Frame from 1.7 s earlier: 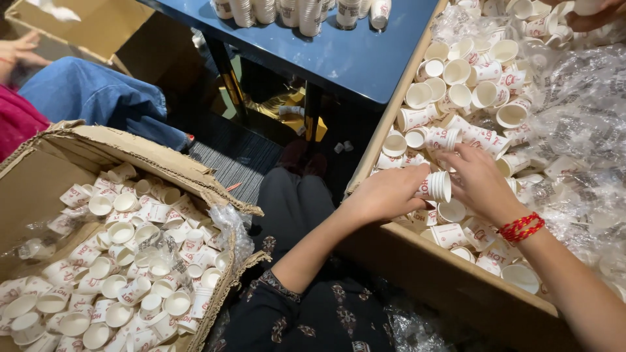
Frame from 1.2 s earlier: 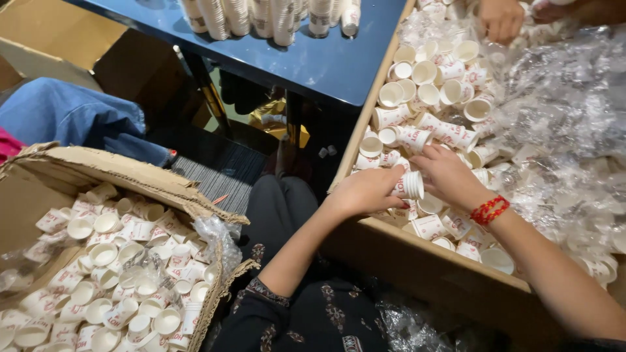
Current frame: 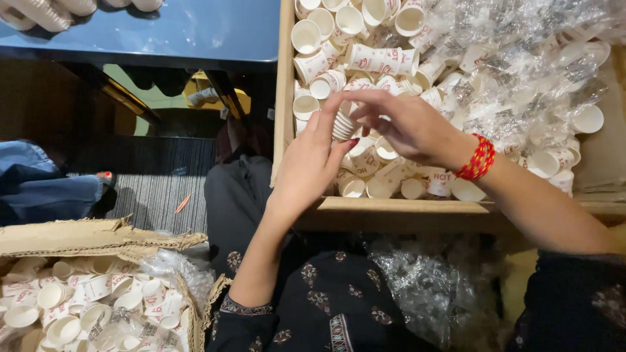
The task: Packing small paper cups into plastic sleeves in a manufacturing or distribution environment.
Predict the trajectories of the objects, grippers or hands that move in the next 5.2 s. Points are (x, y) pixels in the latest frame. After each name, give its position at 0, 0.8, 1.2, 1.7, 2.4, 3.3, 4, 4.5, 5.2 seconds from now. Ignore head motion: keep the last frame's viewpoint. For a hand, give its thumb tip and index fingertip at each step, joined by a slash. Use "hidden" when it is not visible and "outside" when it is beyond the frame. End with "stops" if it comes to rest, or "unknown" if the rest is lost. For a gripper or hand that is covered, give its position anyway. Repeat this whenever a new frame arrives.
stack of nested white paper cups: (342, 124) (345, 129) (342, 132) (339, 132) (346, 146) (340, 131) stops
left hand: (351, 142)/(338, 88) (348, 149)/(338, 103) (342, 155)/(328, 91) (347, 151)/(335, 107) (359, 168)/(343, 123) (351, 154)/(331, 103) (347, 149)/(328, 104) (349, 151)/(334, 101) (346, 160)/(328, 88)
right hand: (372, 115)/(357, 89) (377, 121)/(350, 92) (373, 146)/(345, 101) (368, 147)/(355, 123) (374, 146)/(359, 123) (365, 131)/(345, 107) (358, 135)/(340, 99) (367, 134)/(347, 109) (377, 97)/(375, 91)

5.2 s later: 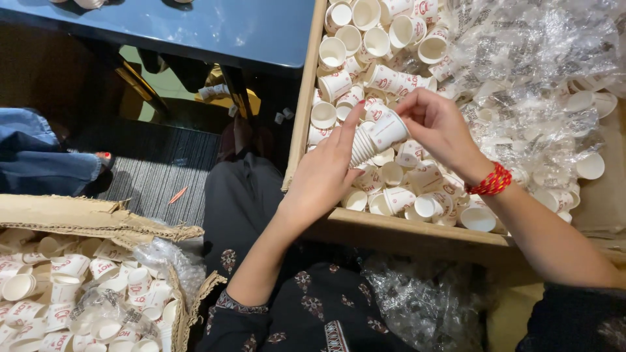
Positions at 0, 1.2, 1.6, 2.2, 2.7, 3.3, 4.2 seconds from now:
stack of nested white paper cups: (362, 146) (369, 154) (367, 151) (380, 163) (377, 164) stops
white paper cup with red print: hidden hidden (404, 129) (398, 164) hidden hidden hidden
left hand: (361, 174)/(357, 102) (365, 180)/(369, 131) (365, 176)/(356, 126) (362, 179)/(373, 120) (361, 187)/(391, 137) (365, 185)/(377, 135) (373, 194)/(395, 152)
right hand: (399, 118)/(398, 112) (396, 138)/(393, 102) (390, 138)/(380, 110) (389, 134)/(368, 116) (392, 117)/(374, 102) (395, 147)/(377, 135) (396, 154)/(374, 132)

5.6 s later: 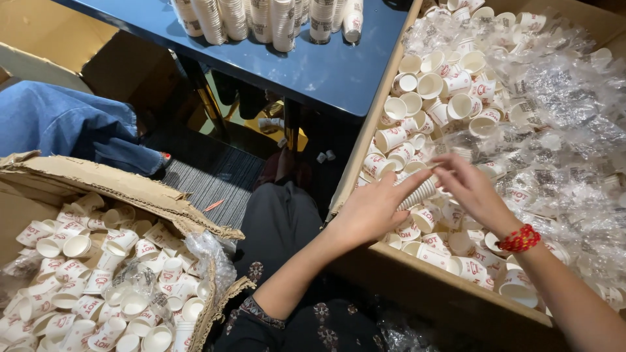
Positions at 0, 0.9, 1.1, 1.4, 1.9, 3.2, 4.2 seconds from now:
white paper cup with red print: hidden (437, 197) (439, 193) (442, 185) hidden hidden hidden
left hand: (407, 215)/(428, 164) (414, 211)/(414, 150) (413, 215)/(428, 160) (412, 211)/(425, 159) (413, 220)/(433, 165) (411, 217)/(425, 157) (417, 214)/(424, 151)
right hand: (434, 180)/(432, 173) (444, 180)/(439, 182) (443, 196)/(433, 182) (453, 180)/(441, 167) (450, 176)/(435, 155) (443, 175)/(446, 170) (475, 151)/(467, 138)

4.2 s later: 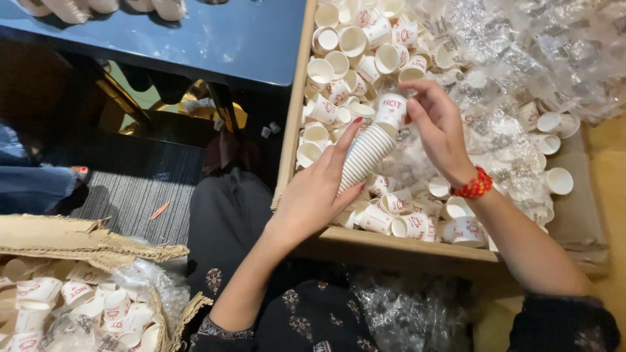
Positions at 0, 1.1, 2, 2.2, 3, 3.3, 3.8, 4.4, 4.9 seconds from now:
stack of nested white paper cups: (365, 156) (255, 30) (231, 19) (236, 16) stops
clear plastic sleeve: hidden hidden hidden hidden hidden hidden hidden (424, 89) (362, 97)
left hand: (362, 188)/(353, 122) (255, 35)/(245, 8) (247, 44)/(194, 12) (225, 46)/(172, 24) outside outside (221, 11)/(222, 13) (293, 16)/outside (300, 64)/(291, 63)
right hand: (407, 106)/(396, 93) (265, 74)/(263, 66) (356, 121)/(345, 111) (357, 125)/(351, 117) (323, 170)/(316, 136) (314, 196)/(303, 162) (325, 203)/(313, 169) (460, 73)/(460, 59) (460, 82)/(417, 60)

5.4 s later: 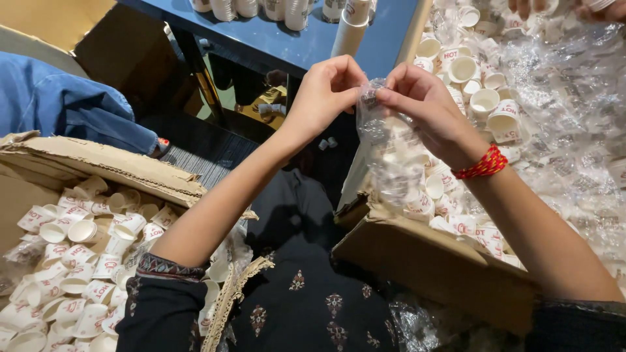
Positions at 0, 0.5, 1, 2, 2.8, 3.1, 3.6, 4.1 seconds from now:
stack of nested white paper cups: (350, 29) (350, 29) (350, 29) (355, 59) (465, 106) (571, 192) outside (609, 194)
clear plastic sleeve: (389, 147) (346, 144) (354, 14) (360, 52) (470, 124) (570, 209) outside (603, 198)
left hand: (369, 90)/(361, 88) (346, 86)/(339, 86) (341, 9)/(342, 17) (328, 77)/(329, 73) (443, 29)/(437, 23) (544, 100)/(534, 98) (562, 115)/(555, 113) (527, 135)/(517, 124)
right hand: (384, 95)/(387, 91) (371, 84)/(366, 79) (373, 3)/(371, 8) (351, 79)/(357, 88) (475, 56)/(469, 60) (597, 105)/(579, 116) (602, 129)/(576, 122) (584, 133)/(565, 133)

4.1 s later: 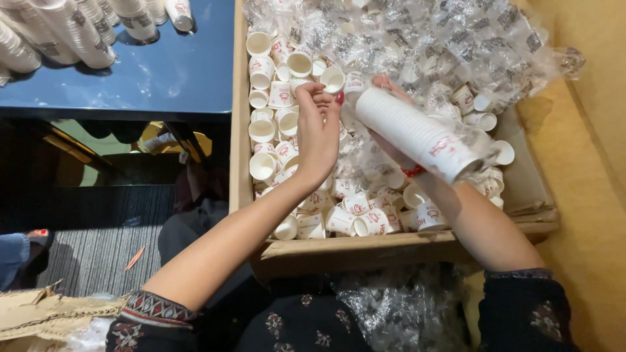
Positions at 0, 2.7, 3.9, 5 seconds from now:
stack of nested white paper cups: (416, 134) hidden (426, 96) (353, 122)
clear plastic sleeve: (419, 136) hidden (431, 96) (380, 101)
left hand: (340, 103)/(331, 94) (361, 120)/(357, 108) (389, 122)/(384, 112) (391, 131)/(358, 79)

